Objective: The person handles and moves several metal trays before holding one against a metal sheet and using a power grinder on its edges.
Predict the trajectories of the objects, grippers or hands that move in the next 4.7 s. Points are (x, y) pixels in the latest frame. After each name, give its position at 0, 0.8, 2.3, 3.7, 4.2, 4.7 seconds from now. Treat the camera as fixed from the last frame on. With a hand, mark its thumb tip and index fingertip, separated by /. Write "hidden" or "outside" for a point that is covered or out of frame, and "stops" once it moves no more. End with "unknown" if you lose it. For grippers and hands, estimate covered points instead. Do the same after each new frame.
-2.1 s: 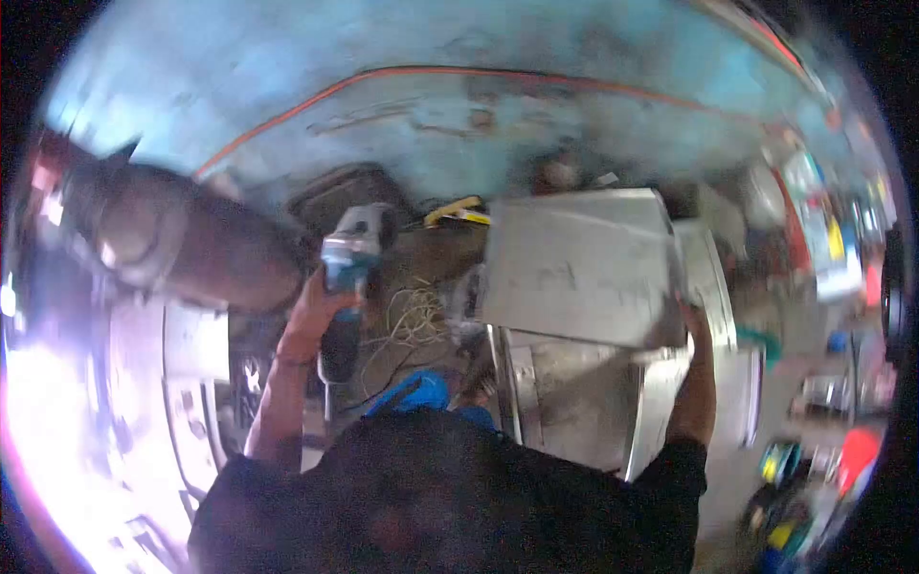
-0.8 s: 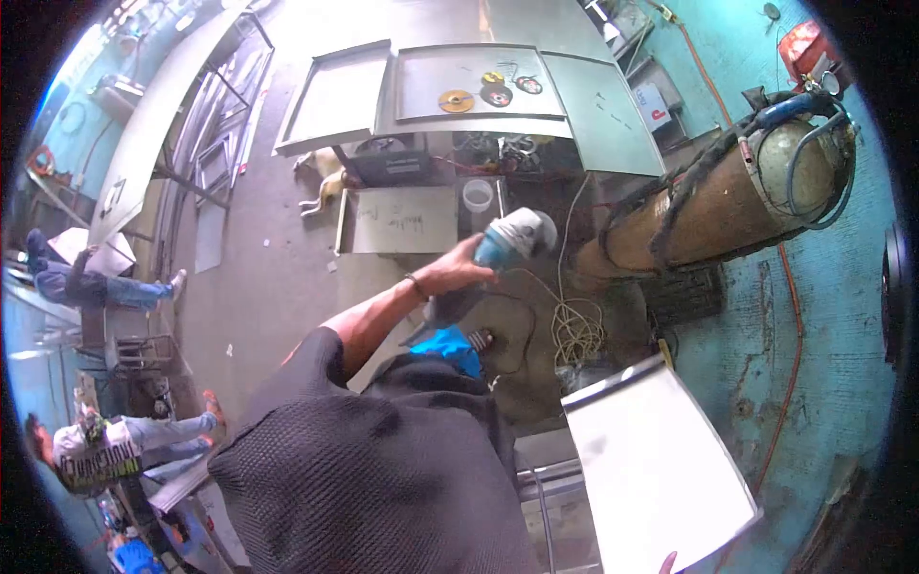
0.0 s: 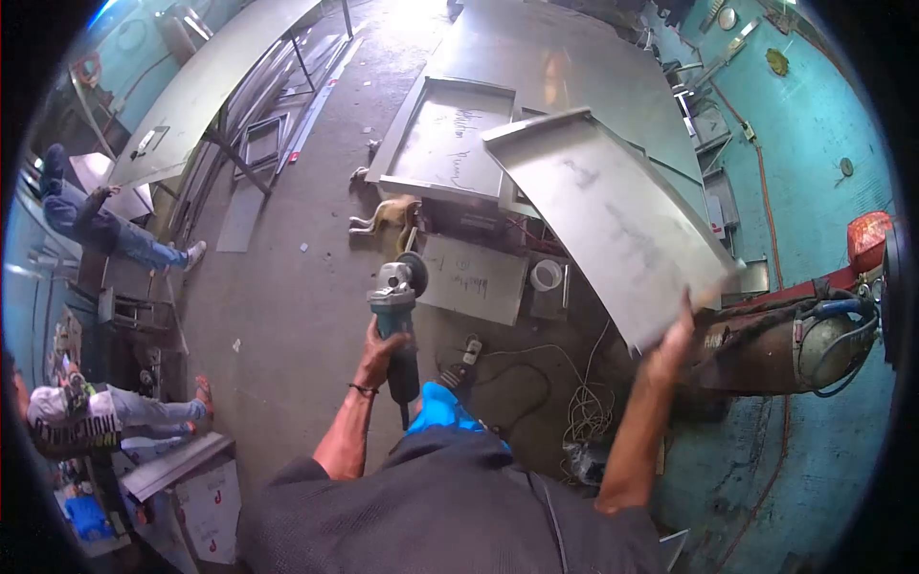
teal and silver angle grinder: (393, 316) (344, 316) (478, 365) (674, 503) (655, 506) (661, 497)
steel tray with handwritten label: (610, 222) (448, 127) (463, 212) hidden hidden hidden
left hand: (408, 338)/(400, 314) (355, 330)/(352, 319) (465, 389)/(473, 371) (648, 507)/(682, 497) (639, 508)/(657, 498) (647, 503)/(668, 483)
right hand: (686, 285)/(676, 276) (467, 171)/(456, 190) (559, 551)/(549, 553) outside outside outside

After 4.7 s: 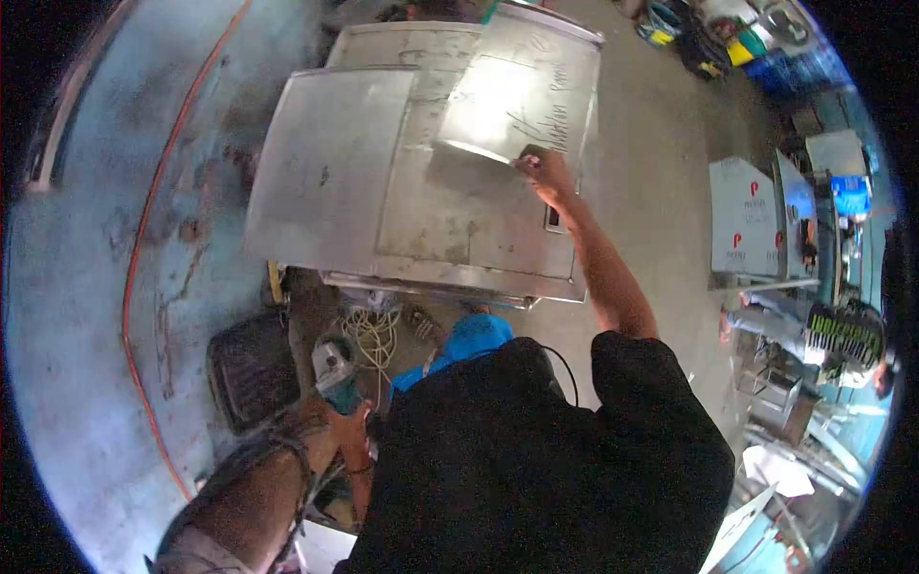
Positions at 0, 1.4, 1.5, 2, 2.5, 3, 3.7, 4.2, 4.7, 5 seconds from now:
teal and silver angle grinder: (340, 389) (328, 407) (327, 408) (341, 420) (354, 412) (349, 404) (348, 404) (353, 409) (361, 410) (363, 403)
steel tray marked Induction Panel 1 and Excess: (524, 89) (503, 160) (503, 164) (501, 171) (500, 171) (504, 171) (496, 158) (489, 160) stops
left hand: (365, 402)/(334, 400) (361, 436)/(329, 415) (350, 424)/(319, 419) (362, 431)/(334, 427) (374, 425)/(347, 414) (371, 415)/(338, 412) (370, 421)/(341, 411) (375, 425)/(344, 417) (385, 424)/(348, 419) (392, 415)/(359, 409)
right hand: (513, 162)/(524, 167) (562, 215)/(555, 205) (568, 215)/(559, 209) (573, 215)/(558, 212) (581, 185)/(583, 171) (550, 221)/(559, 202) (491, 229)/(488, 212) (453, 238)/(459, 238) stops

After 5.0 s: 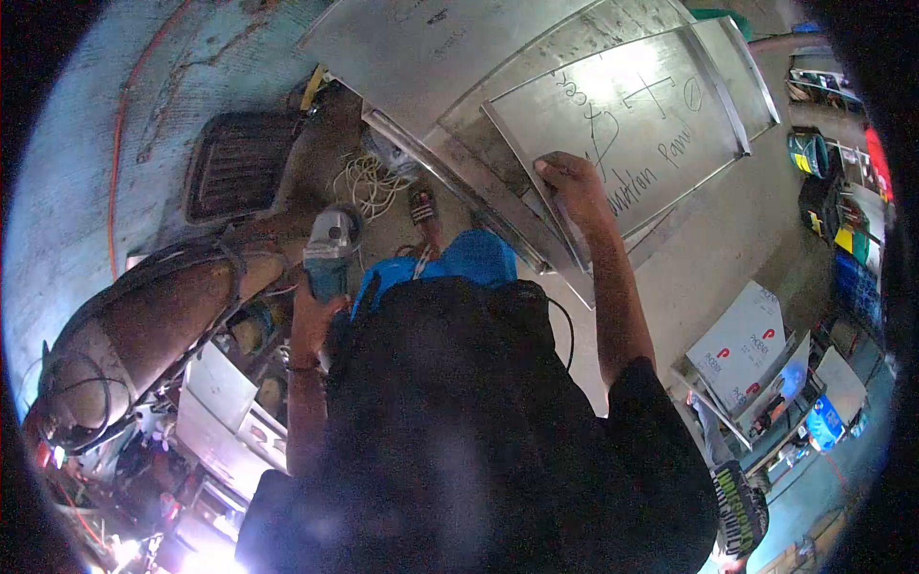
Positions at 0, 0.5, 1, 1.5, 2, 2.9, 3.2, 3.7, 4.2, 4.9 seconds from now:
teal and silver angle grinder: (327, 267) (338, 256) (339, 257) (342, 261) (344, 270) (343, 266) (342, 258) (366, 235) stops
steel tray marked Induction Panel 1 and Excess: (620, 128) (623, 130) (625, 130) (624, 133) (627, 136) (635, 128) (632, 117) (628, 126) (630, 130) (628, 146)
left hand: (350, 299)/(319, 269) (356, 292)/(327, 253) (359, 294)/(329, 254) (360, 299)/(325, 252) (364, 308)/(338, 266) (359, 303)/(327, 261) (365, 300)/(326, 253) (389, 283)/(343, 216) (383, 281)/(353, 218) (386, 279)/(360, 220)
right hand: (538, 164)/(538, 169) (538, 169)/(539, 175) (544, 183)/(547, 181) (550, 190)/(549, 186) (523, 84)/(512, 72) (526, 94)/(517, 78) (583, 142)/(587, 137) (556, 200)/(556, 207) (560, 204)/(557, 202) (633, 223)/(625, 223)

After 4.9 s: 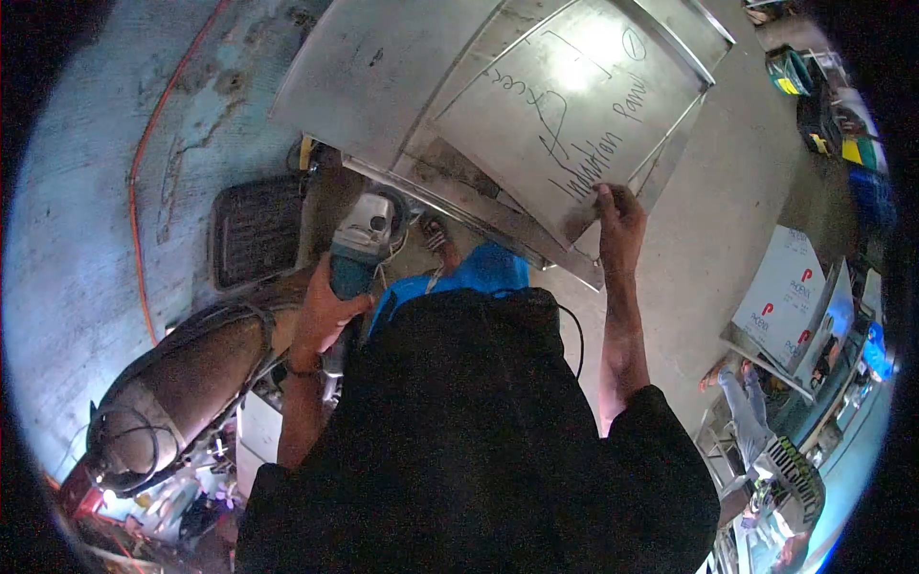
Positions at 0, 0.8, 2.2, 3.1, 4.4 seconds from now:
teal and silver angle grinder: (355, 261) (368, 283) (341, 268) (311, 251) (317, 218)
steel tray marked Induction Panel 1 and Excess: (572, 115) (564, 111) (590, 166) (514, 166) (494, 156)
left hand: (373, 298)/(346, 252) (379, 323)/(354, 276) (353, 308)/(324, 276) (326, 289)/(284, 250) (327, 246)/(302, 215)
right hand: (601, 188)/(596, 191) (681, 63)/(692, 59) (722, 191)/(721, 199) (628, 260)/(607, 262) (492, 176)/(507, 145)

